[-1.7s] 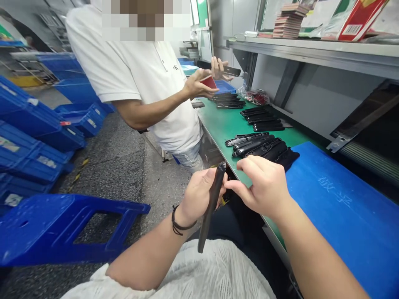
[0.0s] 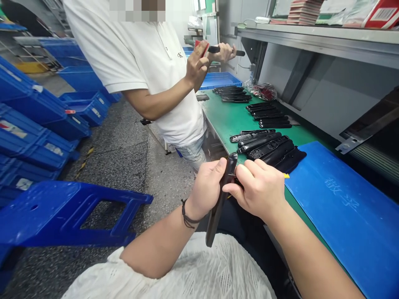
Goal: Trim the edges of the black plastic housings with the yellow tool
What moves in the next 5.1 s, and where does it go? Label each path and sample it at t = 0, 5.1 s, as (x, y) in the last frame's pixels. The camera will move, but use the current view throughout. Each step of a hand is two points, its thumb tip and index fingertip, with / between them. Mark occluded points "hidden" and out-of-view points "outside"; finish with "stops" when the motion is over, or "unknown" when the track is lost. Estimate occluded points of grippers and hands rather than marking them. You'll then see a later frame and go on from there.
black plastic housing: (221, 199) (255, 139)

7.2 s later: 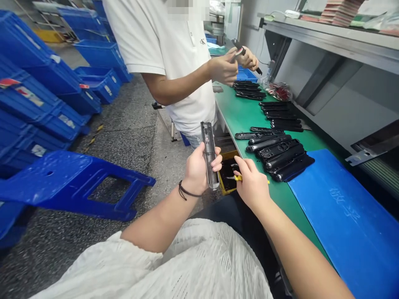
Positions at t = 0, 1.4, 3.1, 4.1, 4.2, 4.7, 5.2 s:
black plastic housing: (209, 155) (237, 181) (245, 158) (220, 145) (220, 143) (235, 153) (240, 167)
yellow trimming tool: (248, 179) (291, 172) (277, 178) (266, 178) (256, 173) (256, 177) (265, 181)
left hand: (206, 144)/(216, 142) (240, 169)/(246, 153) (247, 145)/(248, 133) (216, 125)/(217, 133) (216, 124)/(216, 130) (216, 139)/(212, 125) (248, 165)/(246, 170)
right hand: (240, 174)/(233, 168) (281, 161)/(274, 161) (236, 185)/(249, 179) (247, 172)/(243, 171) (245, 173)/(243, 160) (244, 176)/(244, 180) (248, 179)/(250, 184)

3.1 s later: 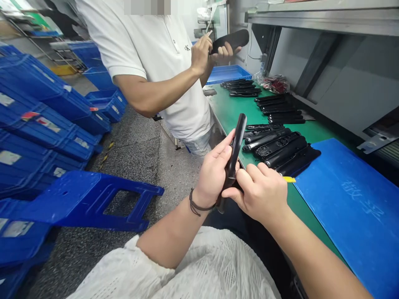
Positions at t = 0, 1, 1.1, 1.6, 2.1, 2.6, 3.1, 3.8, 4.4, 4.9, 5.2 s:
black plastic housing: (234, 159) (209, 148) (207, 146) (221, 156) (225, 170) (226, 189) (227, 187) (238, 205) (235, 204) (236, 197) (231, 188)
yellow trimming tool: (271, 178) (261, 179) (250, 175) (246, 180) (254, 184) (251, 190) (273, 178) (281, 173) (298, 172) (287, 177) (274, 179)
left hand: (233, 144)/(235, 131) (201, 127)/(203, 136) (200, 127)/(202, 133) (203, 142)/(197, 128) (232, 168)/(234, 173) (229, 169)/(224, 185) (229, 165)/(225, 183) (242, 168)/(249, 187) (242, 168)/(242, 191) (241, 157)/(241, 183) (232, 145)/(236, 170)
right hand: (222, 191)/(242, 182) (240, 174)/(236, 174) (239, 175)/(235, 161) (233, 180)/(233, 185) (234, 183)/(238, 189) (219, 218)/(239, 196) (221, 203)/(247, 200) (268, 162)/(263, 169) (241, 182)/(265, 180) (236, 185)/(258, 183) (223, 193)/(244, 183)

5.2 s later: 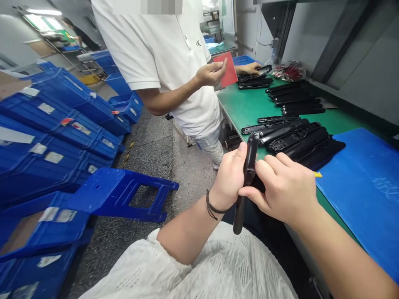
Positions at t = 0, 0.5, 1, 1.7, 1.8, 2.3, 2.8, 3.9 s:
black plastic housing: (246, 184) (242, 167) (229, 152) (213, 152) (209, 151) (224, 154) (228, 158) (236, 159)
yellow trimming tool: (294, 174) (284, 173) (272, 181) (280, 182) (277, 181) (256, 181) (270, 181) (313, 180)
left hand: (246, 137)/(250, 164) (236, 116)/(244, 147) (216, 117)/(229, 132) (191, 128)/(202, 137) (191, 131)/(200, 139) (200, 130)/(208, 140) (244, 160)/(243, 170) (248, 154)/(243, 170)
right hand: (237, 189)/(259, 179) (232, 195)/(254, 184) (225, 198)/(248, 192) (251, 178)/(253, 155) (258, 176)/(253, 165) (240, 178)/(238, 178) (248, 185)/(248, 180) (249, 195)/(274, 193)

